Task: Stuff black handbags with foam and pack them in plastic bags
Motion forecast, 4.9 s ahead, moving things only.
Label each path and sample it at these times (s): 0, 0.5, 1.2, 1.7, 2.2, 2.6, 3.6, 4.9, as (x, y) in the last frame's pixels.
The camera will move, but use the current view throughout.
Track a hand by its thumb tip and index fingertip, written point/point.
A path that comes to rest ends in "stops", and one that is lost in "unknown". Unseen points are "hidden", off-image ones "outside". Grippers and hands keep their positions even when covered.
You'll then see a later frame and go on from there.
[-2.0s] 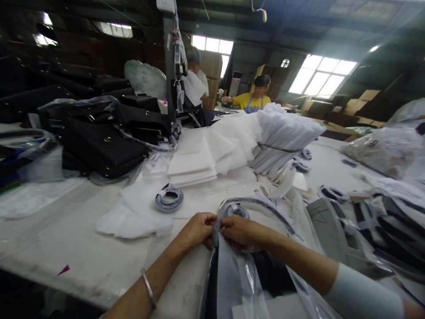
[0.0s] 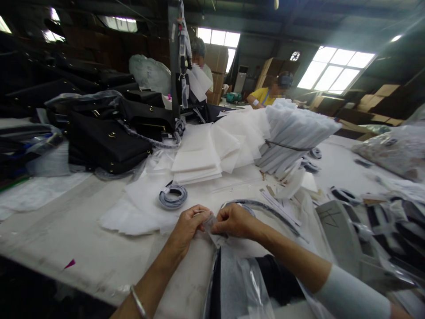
coiled grey wrapped strap: (243, 214) (243, 214) (243, 214) (252, 229) (249, 220) (247, 220) (244, 221) (232, 220)
small tag in clear sleeve: (214, 230) (212, 227) (181, 250) (184, 232) stops
brown and white paper strip: hidden hidden hidden hidden hidden hidden (270, 195) (245, 231)
black handbag with wrapped handle: (262, 284) (262, 284) (266, 290) (265, 283) (261, 272) (264, 272) (264, 273) (267, 280)
left hand: (211, 211)/(211, 216) (210, 228)/(211, 210) (177, 252)/(173, 252) (226, 214)/(231, 210) (231, 214)/(229, 209) (227, 211)/(229, 207) (227, 211)/(229, 207) (224, 209)/(227, 204)
right hand: (213, 232)/(221, 231) (215, 226)/(215, 224) (236, 209)/(231, 206) (244, 217)/(241, 210) (235, 212)/(232, 205) (282, 204)/(278, 204) (277, 205)/(281, 203) (250, 242)/(237, 237)

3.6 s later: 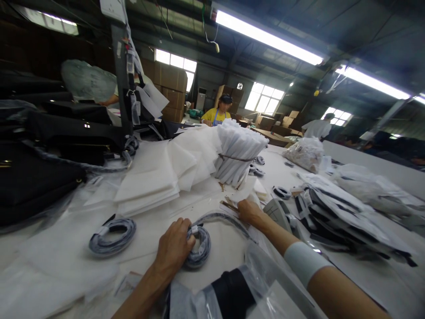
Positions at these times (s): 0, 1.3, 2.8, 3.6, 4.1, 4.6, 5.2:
coiled grey wrapped strap: (196, 246) (187, 247) (184, 254) (187, 254) (188, 254) (189, 263) (196, 254)
brown and white paper strip: (230, 206) (204, 255) (194, 237) (189, 225) (190, 220) (193, 226) (195, 224)
left hand: (187, 236)/(190, 231) (184, 234)/(188, 227) (183, 216)/(182, 231) (188, 221)/(184, 231) (190, 220)/(185, 232) (193, 227)/(190, 232) (199, 231)/(194, 237)
right hand: (236, 214)/(240, 212) (209, 266)/(195, 266) (195, 234)/(189, 230) (196, 237)/(187, 235) (193, 227)/(192, 229) (193, 234)/(195, 226) (201, 225)/(192, 219)

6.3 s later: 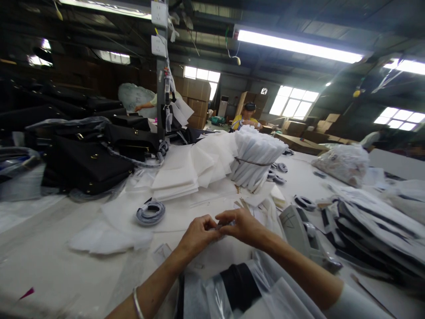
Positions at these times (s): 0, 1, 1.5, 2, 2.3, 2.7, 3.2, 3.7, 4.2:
coiled grey wrapped strap: (220, 229) (213, 229) (210, 225) (204, 224) (204, 223) (208, 223) (207, 223) (205, 221) (204, 221)
brown and white paper strip: (218, 223) hidden hidden (201, 208) (204, 208) (209, 211) (206, 210) stops
black handbag with wrapped handle: (232, 291) (234, 289) (232, 283) (229, 291) (230, 286) (233, 286) (231, 284) stops
left hand: (224, 233)/(216, 231) (217, 233)/(217, 232) (213, 224)/(211, 226) (206, 217)/(207, 214) (209, 219)/(209, 218) (212, 223)/(211, 220) (210, 223)/(208, 221) stops
right hand: (224, 231)/(216, 226) (220, 224)/(221, 227) (213, 218)/(216, 224) (217, 247)/(215, 258) (222, 218)/(225, 221) (212, 220)/(208, 216) (217, 216)/(221, 212) (209, 214)/(213, 214) (206, 215)/(211, 214)

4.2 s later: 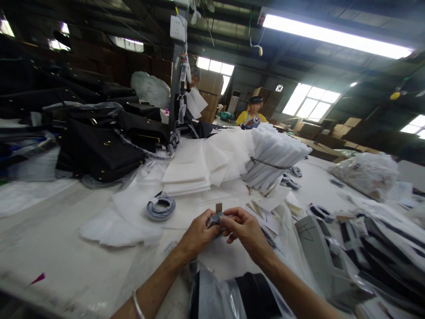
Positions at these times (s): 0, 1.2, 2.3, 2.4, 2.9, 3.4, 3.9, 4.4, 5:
coiled grey wrapped strap: (217, 223) (216, 222) (214, 247) (215, 246) (212, 240) (214, 231) (213, 232) (212, 231) (209, 234)
brown and white paper strip: (219, 211) (219, 211) (220, 230) (221, 229) (220, 229) (221, 228) (218, 229) (222, 230) hidden
left hand: (225, 224)/(220, 224) (219, 230)/(219, 223) (220, 219)/(217, 222) (220, 220)/(218, 222) (219, 219)/(219, 220) (219, 222)/(222, 218) (217, 225)/(223, 215) (210, 214)/(221, 214) (210, 211)/(219, 220)
right hand: (222, 218)/(225, 216) (235, 228)/(221, 225) (250, 259)/(229, 253) (260, 262)/(243, 262) (272, 229)/(269, 211) (222, 226)/(216, 213) (218, 241)/(213, 211) (221, 230)/(217, 223) (220, 234)/(218, 237)

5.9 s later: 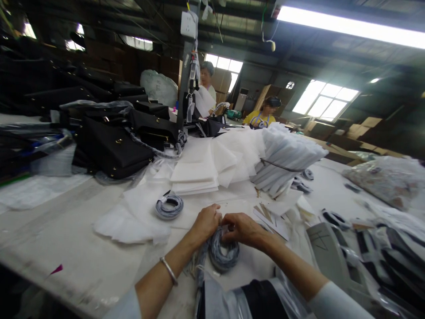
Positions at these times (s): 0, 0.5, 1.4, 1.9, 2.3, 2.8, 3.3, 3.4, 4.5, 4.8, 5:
coiled grey wrapped strap: (223, 250) (224, 251) (223, 246) (225, 245) (228, 252) (233, 258) (234, 260) (233, 260) (222, 257) stops
brown and white paper strip: hidden (218, 222) (221, 221) (227, 223) (233, 226) (236, 238) (236, 244) (236, 244) (222, 235) (215, 232) (216, 230)
black handbag with wrapped handle: (252, 300) (250, 306) (250, 306) (253, 307) (256, 317) outside outside outside (255, 317) (251, 313) (250, 315)
left hand: (219, 214)/(222, 208) (216, 235)/(219, 233) (218, 216)/(219, 215) (223, 215)/(224, 217) (231, 230)/(226, 228) (235, 252)/(231, 245) (238, 251)/(233, 246) (239, 250)/(234, 245) (223, 238)/(220, 231) (220, 248)/(218, 232) (214, 244)/(217, 237)
right hand: (226, 238)/(223, 228) (224, 239)/(224, 232) (228, 229)/(218, 229) (225, 227)/(225, 219) (233, 232)/(234, 232) (240, 251)/(239, 243) (245, 245)/(237, 249) (245, 246)/(236, 251) (223, 242)/(224, 244) (223, 236)/(219, 237) (221, 236)/(219, 241)

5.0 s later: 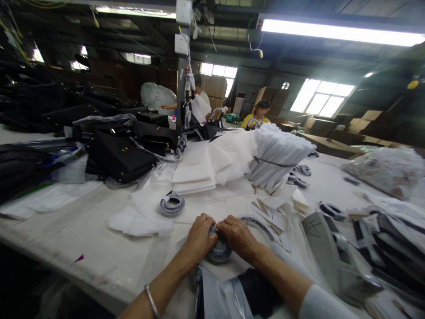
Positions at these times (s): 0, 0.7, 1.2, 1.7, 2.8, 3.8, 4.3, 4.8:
coiled grey wrapped strap: (218, 245) (218, 244) (218, 240) (222, 240) (223, 254) (229, 250) stops
brown and white paper strip: (214, 223) (216, 219) (217, 221) (221, 215) (225, 224) (231, 234) stops
black handbag with wrapped handle: (247, 295) (248, 295) (250, 296) (250, 289) hidden (254, 317) (254, 315) (253, 313)
left hand: (213, 236)/(216, 229) (212, 234)/(213, 218) (207, 215)/(212, 221) (218, 222)/(224, 226) (225, 236)/(221, 234) (235, 251)/(230, 243) (231, 248)/(227, 241) (230, 249)/(225, 244)
right hand: (220, 229)/(218, 234) (220, 224)/(222, 216) (222, 226)/(218, 221) (227, 225)/(227, 220) (231, 252)/(227, 261) (232, 241)/(236, 245) (233, 240)/(236, 243) (235, 240)/(227, 225)

